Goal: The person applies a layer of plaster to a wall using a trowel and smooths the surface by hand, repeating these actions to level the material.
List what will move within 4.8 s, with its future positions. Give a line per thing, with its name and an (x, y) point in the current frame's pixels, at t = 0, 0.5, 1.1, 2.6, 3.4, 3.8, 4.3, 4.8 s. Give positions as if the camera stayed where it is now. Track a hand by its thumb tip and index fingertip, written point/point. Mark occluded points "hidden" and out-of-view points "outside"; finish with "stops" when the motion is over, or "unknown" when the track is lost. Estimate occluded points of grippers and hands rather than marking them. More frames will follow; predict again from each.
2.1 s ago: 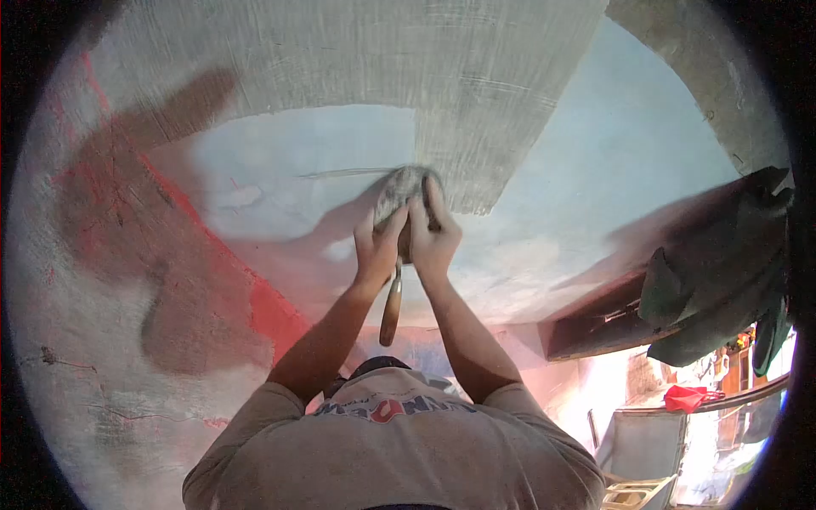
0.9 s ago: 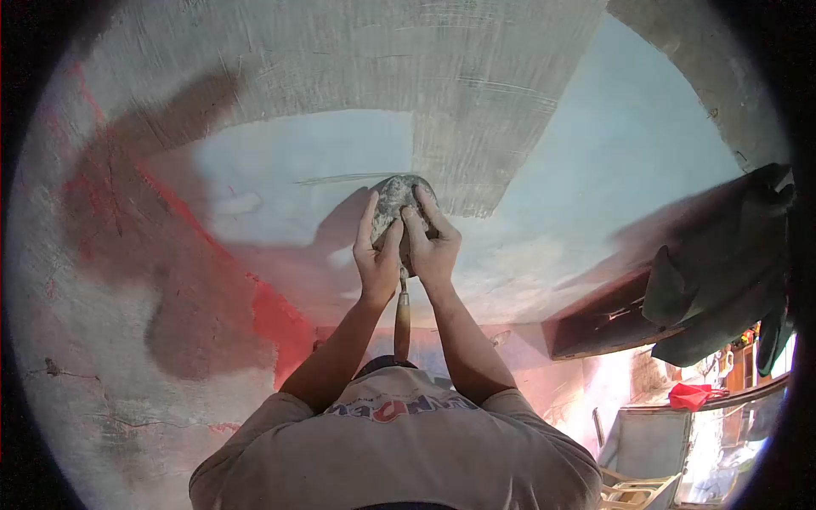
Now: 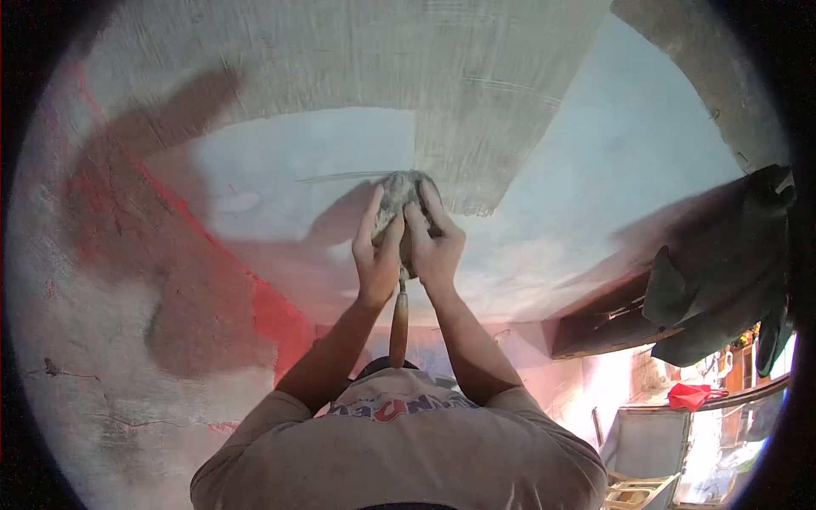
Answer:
metal trowel with wooden handle: (405, 233) (406, 212) (404, 206) (411, 171) (399, 235) (404, 237) (399, 226) (399, 238)
left hand: (396, 220)/(381, 189) (396, 201)/(377, 165) (394, 188)/(374, 154) (405, 153)/(383, 118) (391, 223)/(374, 194) (396, 223)/(378, 196) (390, 210)/(372, 181) (392, 220)/(375, 190)
right hand: (411, 206)/(422, 185) (411, 192)/(425, 168) (413, 175)/(429, 149) (421, 147)/(437, 126) (401, 215)/(415, 192) (407, 215)/(421, 192) (406, 202)/(418, 177) (406, 209)/(419, 186)

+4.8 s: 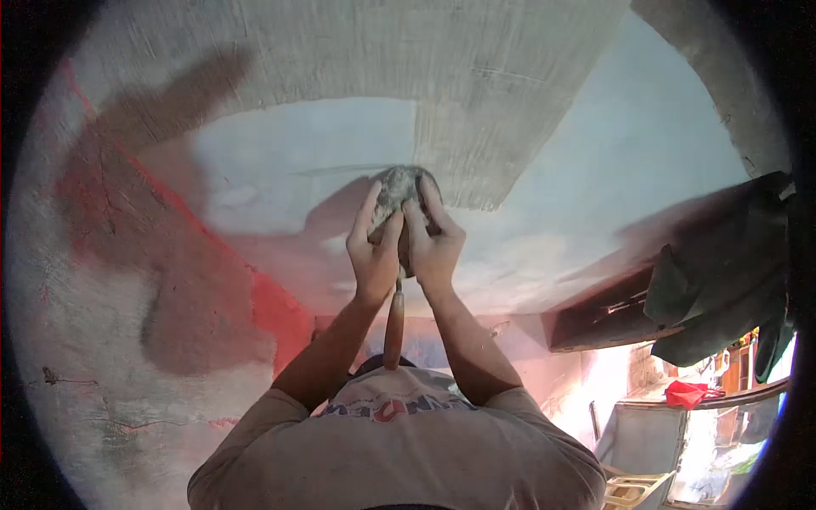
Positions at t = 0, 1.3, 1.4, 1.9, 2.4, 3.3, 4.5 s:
metal trowel with wooden handle: (403, 231) (402, 207) (402, 186) (408, 175) (435, 201) (487, 326) (398, 224)
left hand: (396, 212)/(378, 180) (396, 182)/(374, 146) (393, 167)/(372, 129) (400, 160)/(382, 125) (428, 183)/(411, 153) (343, 315)/(354, 301) (389, 207)/(386, 186)
right hand: (411, 200)/(425, 176) (412, 173)/(427, 147) (412, 161)/(426, 137) (422, 145)/(439, 120) (447, 173)/(463, 149) (494, 307)/(494, 300) (404, 200)/(415, 177)

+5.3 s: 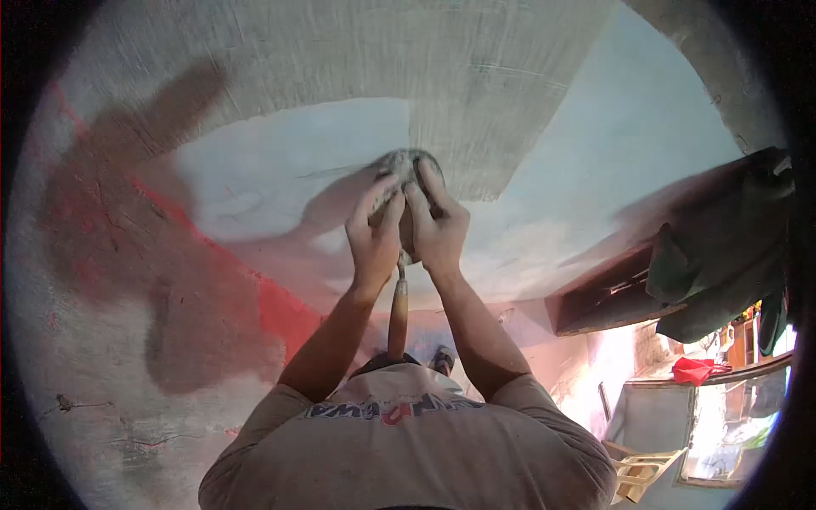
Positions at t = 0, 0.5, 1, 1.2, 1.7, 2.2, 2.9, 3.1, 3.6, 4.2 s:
metal trowel with wooden handle: (405, 217) (405, 222) (401, 212) (400, 197) (400, 209) (402, 169) (408, 182) (409, 204) (399, 236) (397, 224)
left hand: (398, 198)/(395, 180) (394, 200)/(392, 183) (394, 195)/(391, 177) (391, 182)/(389, 163) (392, 181)/(392, 166) (393, 155)/(391, 137) (401, 165)/(400, 150) (403, 191)/(404, 177) (391, 225)/(369, 191) (389, 208)/(389, 199)
right hand: (412, 190)/(420, 168) (411, 190)/(422, 165) (409, 186)/(419, 161) (407, 171)/(419, 147) (410, 171)/(422, 145) (410, 147)/(421, 121) (417, 158)/(428, 135) (418, 181)/(427, 159) (411, 216)/(414, 217) (410, 198)/(408, 196)

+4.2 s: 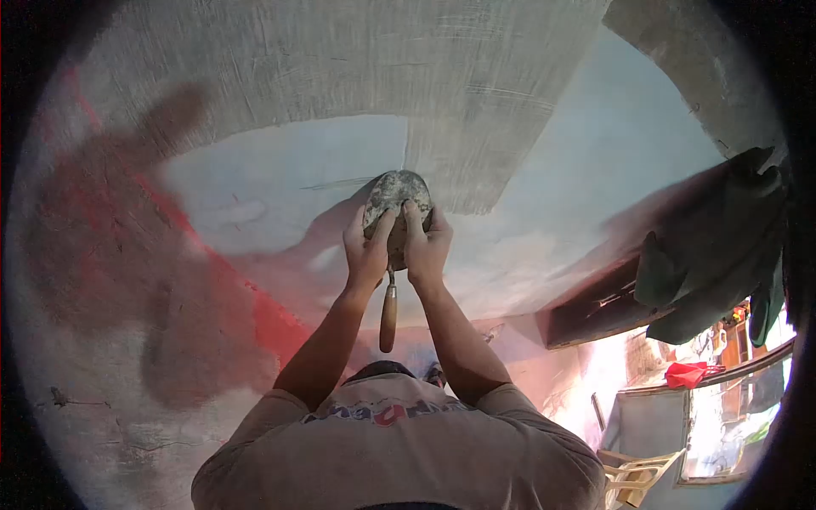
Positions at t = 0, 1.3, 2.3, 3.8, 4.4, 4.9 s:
metal trowel with wooden handle: (396, 228) (397, 222) (401, 196) (387, 205) (459, 269) (520, 316)
left hand: (389, 212)/(389, 204) (390, 204)/(388, 192) (394, 171)/(390, 160) (384, 182)/(379, 169) (402, 240)/(407, 232) (421, 189)/(436, 149)
right hand: (409, 203)/(407, 202) (411, 192)/(410, 199) (414, 163)/(412, 172) (402, 170)/(401, 173) (477, 249)/(469, 248) (538, 299)/(531, 295)

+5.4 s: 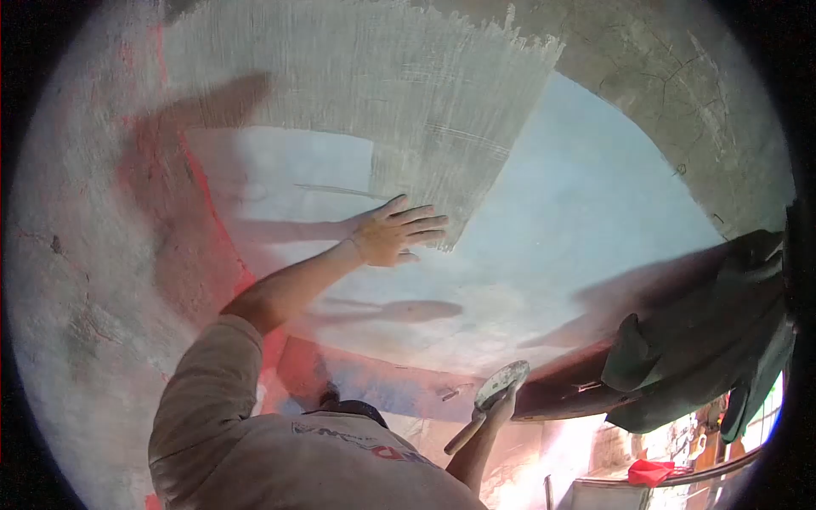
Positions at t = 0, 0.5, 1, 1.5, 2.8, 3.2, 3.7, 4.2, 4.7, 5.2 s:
metal trowel with wooden handle: (497, 390) (495, 391) (491, 385) (488, 373) (387, 298) (364, 271) (366, 261) (365, 267) (361, 267) (361, 252)
left hand: (416, 234)/(433, 204) (432, 192)/(454, 165) (433, 220)/(460, 202) (446, 222)/(468, 196) (383, 287)/(370, 246) (362, 258)/(357, 227) (363, 247)/(361, 223) (360, 248)/(358, 222) (357, 245)/(355, 219) (357, 232)/(357, 206)
right hand: (516, 384)/(508, 378) (512, 379)/(503, 375) (507, 372)/(496, 365) (509, 343)/(492, 334) (406, 278)/(420, 259) (375, 251)/(386, 234) (376, 240)/(388, 224) (374, 242)/(386, 226) (370, 239)/(384, 222) (373, 228)/(386, 212)

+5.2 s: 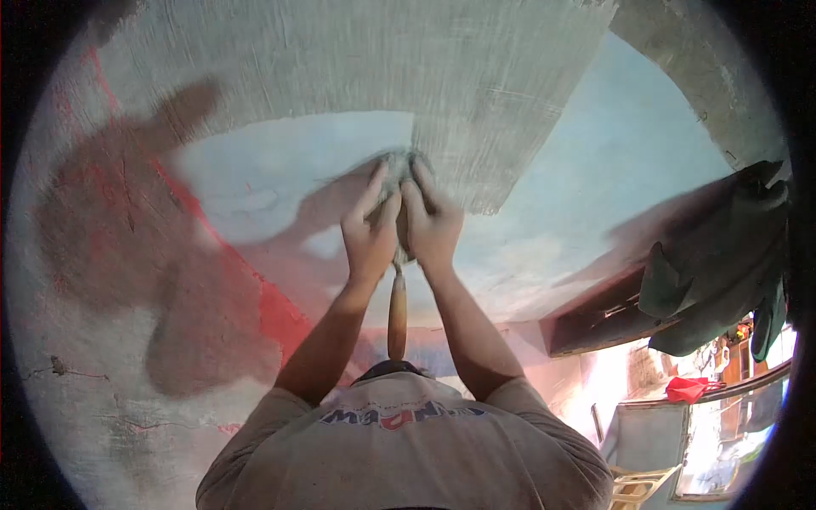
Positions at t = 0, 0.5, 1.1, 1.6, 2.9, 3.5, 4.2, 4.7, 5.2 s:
metal trowel with wooden handle: (402, 217) (402, 192) (400, 232) (404, 210) (397, 247) (396, 229) (395, 219) (396, 235) (395, 192)
left hand: (394, 195)/(385, 168) (394, 175)/(386, 144) (393, 200)/(388, 174) (398, 180)/(393, 152) (392, 230)/(385, 207) (391, 209)/(385, 186) (389, 202)/(386, 180) (390, 206)/(386, 186) (388, 172)/(384, 150)
right hand: (410, 188)/(418, 168) (412, 164)/(421, 143) (409, 193)/(420, 171) (416, 171)/(425, 149) (404, 225)/(414, 205) (404, 203)/(413, 184) (404, 194)/(413, 174) (404, 199)/(415, 178) (403, 167)/(415, 146)

